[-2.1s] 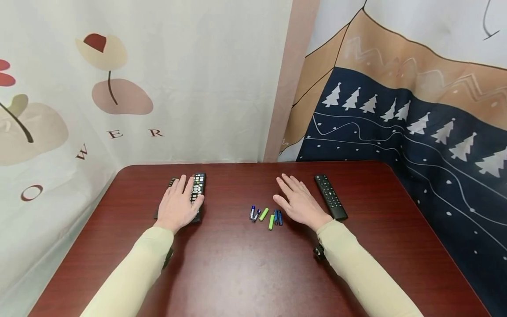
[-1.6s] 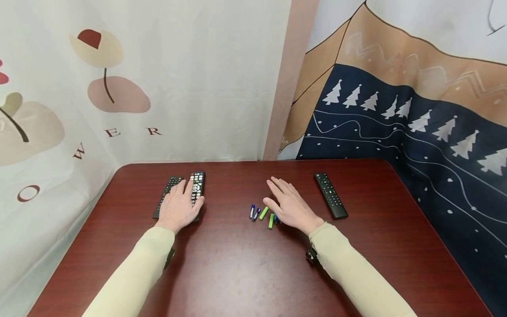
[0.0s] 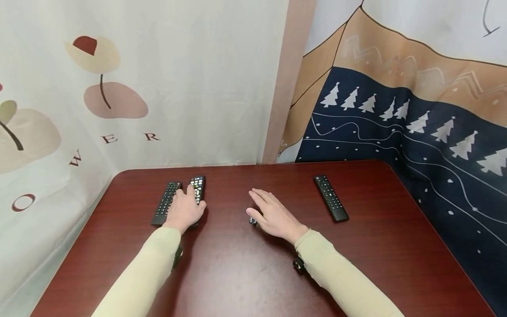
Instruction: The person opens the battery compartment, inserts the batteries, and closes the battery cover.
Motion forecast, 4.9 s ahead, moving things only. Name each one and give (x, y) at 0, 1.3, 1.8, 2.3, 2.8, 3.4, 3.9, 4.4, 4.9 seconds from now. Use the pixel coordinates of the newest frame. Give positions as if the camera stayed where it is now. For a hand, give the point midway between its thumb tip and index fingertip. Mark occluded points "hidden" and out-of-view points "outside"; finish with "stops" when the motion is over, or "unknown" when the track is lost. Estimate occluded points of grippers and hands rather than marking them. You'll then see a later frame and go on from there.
black remote with white buttons: (196, 195) (214, 193) (216, 193) (220, 193) (224, 194) (227, 193) (226, 193) (228, 194) (233, 196)
black battery cover: hidden hidden hidden hidden (228, 210) (231, 209) (232, 209) (234, 208) (238, 208)
left hand: (188, 194) (205, 186) (207, 185) (211, 183) (215, 183) (216, 184) (216, 182) (219, 180) (224, 180)

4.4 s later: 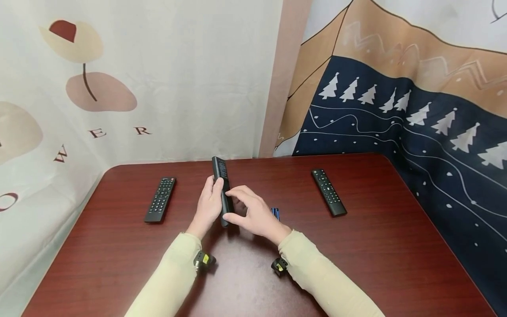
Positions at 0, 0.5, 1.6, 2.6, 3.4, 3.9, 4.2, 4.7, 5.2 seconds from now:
black battery cover: (230, 205) (235, 205) (237, 204) (238, 201) (242, 200) (247, 203) (251, 203) (261, 201) (269, 202)
left hand: (214, 176) (220, 176) (224, 176) (223, 175) (223, 174) (223, 177) stops
right hand: (218, 205) (221, 205) (223, 206) (226, 201) (231, 198) (237, 195) (241, 195) (250, 195) (258, 195)

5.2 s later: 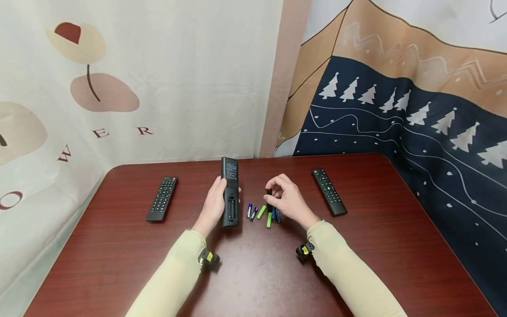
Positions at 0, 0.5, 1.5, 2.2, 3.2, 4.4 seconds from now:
black battery cover: (269, 201) (277, 201) (291, 207) (293, 208) (293, 208) hidden
right hand: (259, 194) (267, 195) (281, 200) (283, 203) (280, 203) (271, 213)

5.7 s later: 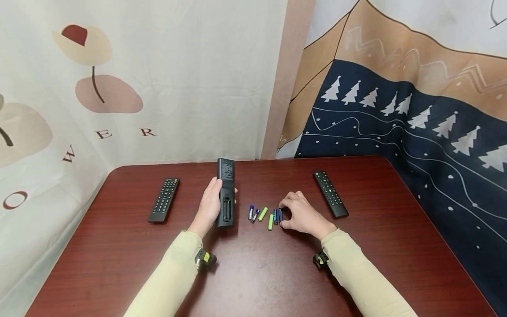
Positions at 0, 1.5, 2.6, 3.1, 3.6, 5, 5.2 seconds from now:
blue battery: (280, 215) (275, 209) (266, 208) (261, 209) (257, 210) (242, 209) (240, 209)
right hand: (273, 217) (266, 212) (258, 211) (253, 212) (248, 212) (234, 212) (233, 211)

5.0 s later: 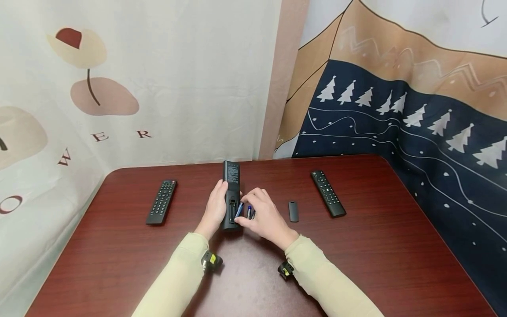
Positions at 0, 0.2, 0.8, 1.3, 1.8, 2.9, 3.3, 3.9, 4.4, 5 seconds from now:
right hand: (231, 213) (230, 212) (227, 211) (227, 210) (226, 209) (223, 208) (222, 208) (222, 208) (226, 210) (233, 210)

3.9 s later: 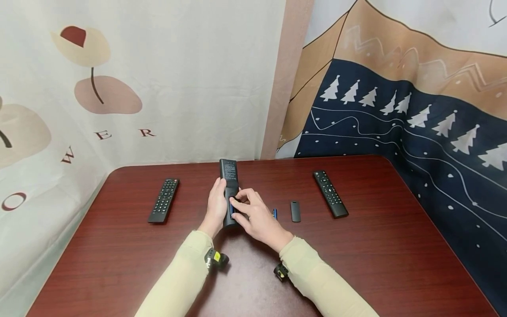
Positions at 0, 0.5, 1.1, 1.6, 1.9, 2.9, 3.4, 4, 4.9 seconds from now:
right hand: (224, 208) (228, 209) (236, 209) (244, 210) (250, 209) (265, 214) (265, 218) (266, 218) (263, 213)

